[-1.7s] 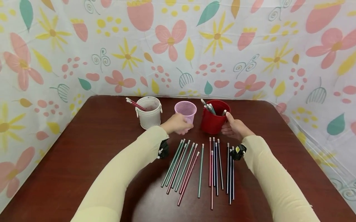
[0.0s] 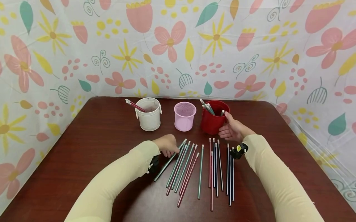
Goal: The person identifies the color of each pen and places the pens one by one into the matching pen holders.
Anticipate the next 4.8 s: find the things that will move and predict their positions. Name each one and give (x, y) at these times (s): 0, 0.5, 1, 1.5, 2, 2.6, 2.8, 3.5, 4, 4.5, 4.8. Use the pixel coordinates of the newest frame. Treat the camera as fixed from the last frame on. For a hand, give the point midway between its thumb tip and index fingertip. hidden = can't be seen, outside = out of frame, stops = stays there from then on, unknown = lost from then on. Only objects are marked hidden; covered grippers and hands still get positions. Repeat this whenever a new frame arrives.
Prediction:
green pencil: (170, 160) (172, 143) (163, 117) (188, 97) (202, 100) (209, 103) (214, 107) (215, 108) (216, 109) (213, 110) (212, 110)
left hand: (182, 152) (179, 133) (167, 112) (194, 96) (211, 99) (217, 101) (220, 105) (220, 107) (222, 108) (220, 112) (220, 115)

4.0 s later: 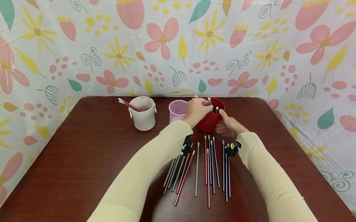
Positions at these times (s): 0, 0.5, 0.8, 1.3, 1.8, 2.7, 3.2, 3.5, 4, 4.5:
green pencil: (172, 164) (172, 164) (172, 164) (172, 164) (172, 164) (174, 164) (171, 156) (171, 146) (166, 132) (160, 108)
left hand: (217, 105) (215, 110) (215, 113) (191, 137) (182, 149) (184, 153) (181, 147) (182, 135) (174, 122) (163, 99)

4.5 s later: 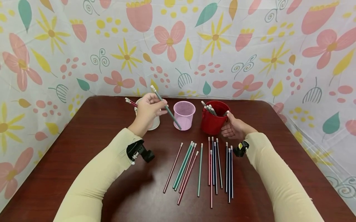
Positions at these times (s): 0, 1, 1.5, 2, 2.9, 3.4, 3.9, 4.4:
green pencil: (166, 108) (206, 95) (211, 103) (213, 106) (210, 110) (210, 110) (209, 110) hidden
left hand: (169, 100) (211, 91) (216, 101) (218, 103) (211, 109) (214, 107) (215, 112) (192, 139)

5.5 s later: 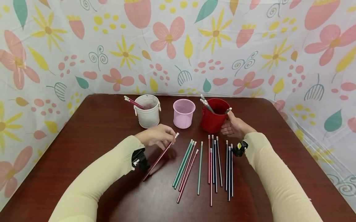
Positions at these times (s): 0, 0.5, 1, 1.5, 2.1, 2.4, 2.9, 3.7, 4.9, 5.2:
red pencil: (161, 157) (156, 134) (132, 89) (127, 78) (140, 96) (139, 101) (137, 105) (135, 103) stops
left hand: (180, 141) (159, 116) (126, 77) (125, 67) (139, 84) (140, 92) (141, 100) (139, 105) unknown

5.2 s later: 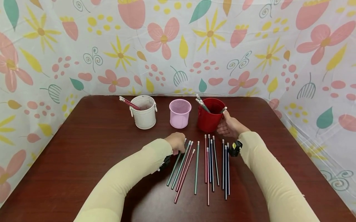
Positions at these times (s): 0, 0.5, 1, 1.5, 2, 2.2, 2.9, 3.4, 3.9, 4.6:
green pencil: (176, 162) (174, 159) (172, 141) (162, 114) (170, 95) (185, 94) (205, 95) (208, 99) (211, 105) (206, 107)
left hand: (187, 151) (186, 150) (184, 137) (169, 111) (174, 94) (188, 92) (211, 90) (215, 98) (218, 104) (214, 110)

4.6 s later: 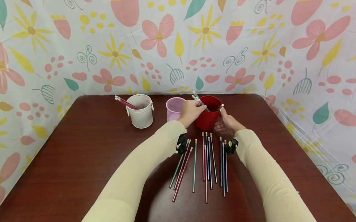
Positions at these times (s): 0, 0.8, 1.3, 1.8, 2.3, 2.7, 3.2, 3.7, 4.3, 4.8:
green pencil: (179, 164) (179, 164) (179, 164) (173, 163) (170, 149) (176, 125) (169, 101) (187, 90) (205, 99) (208, 106)
left hand: (211, 108) (191, 139) (189, 149) (185, 151) (183, 137) (179, 120) (169, 96) (193, 86) (213, 97) (215, 105)

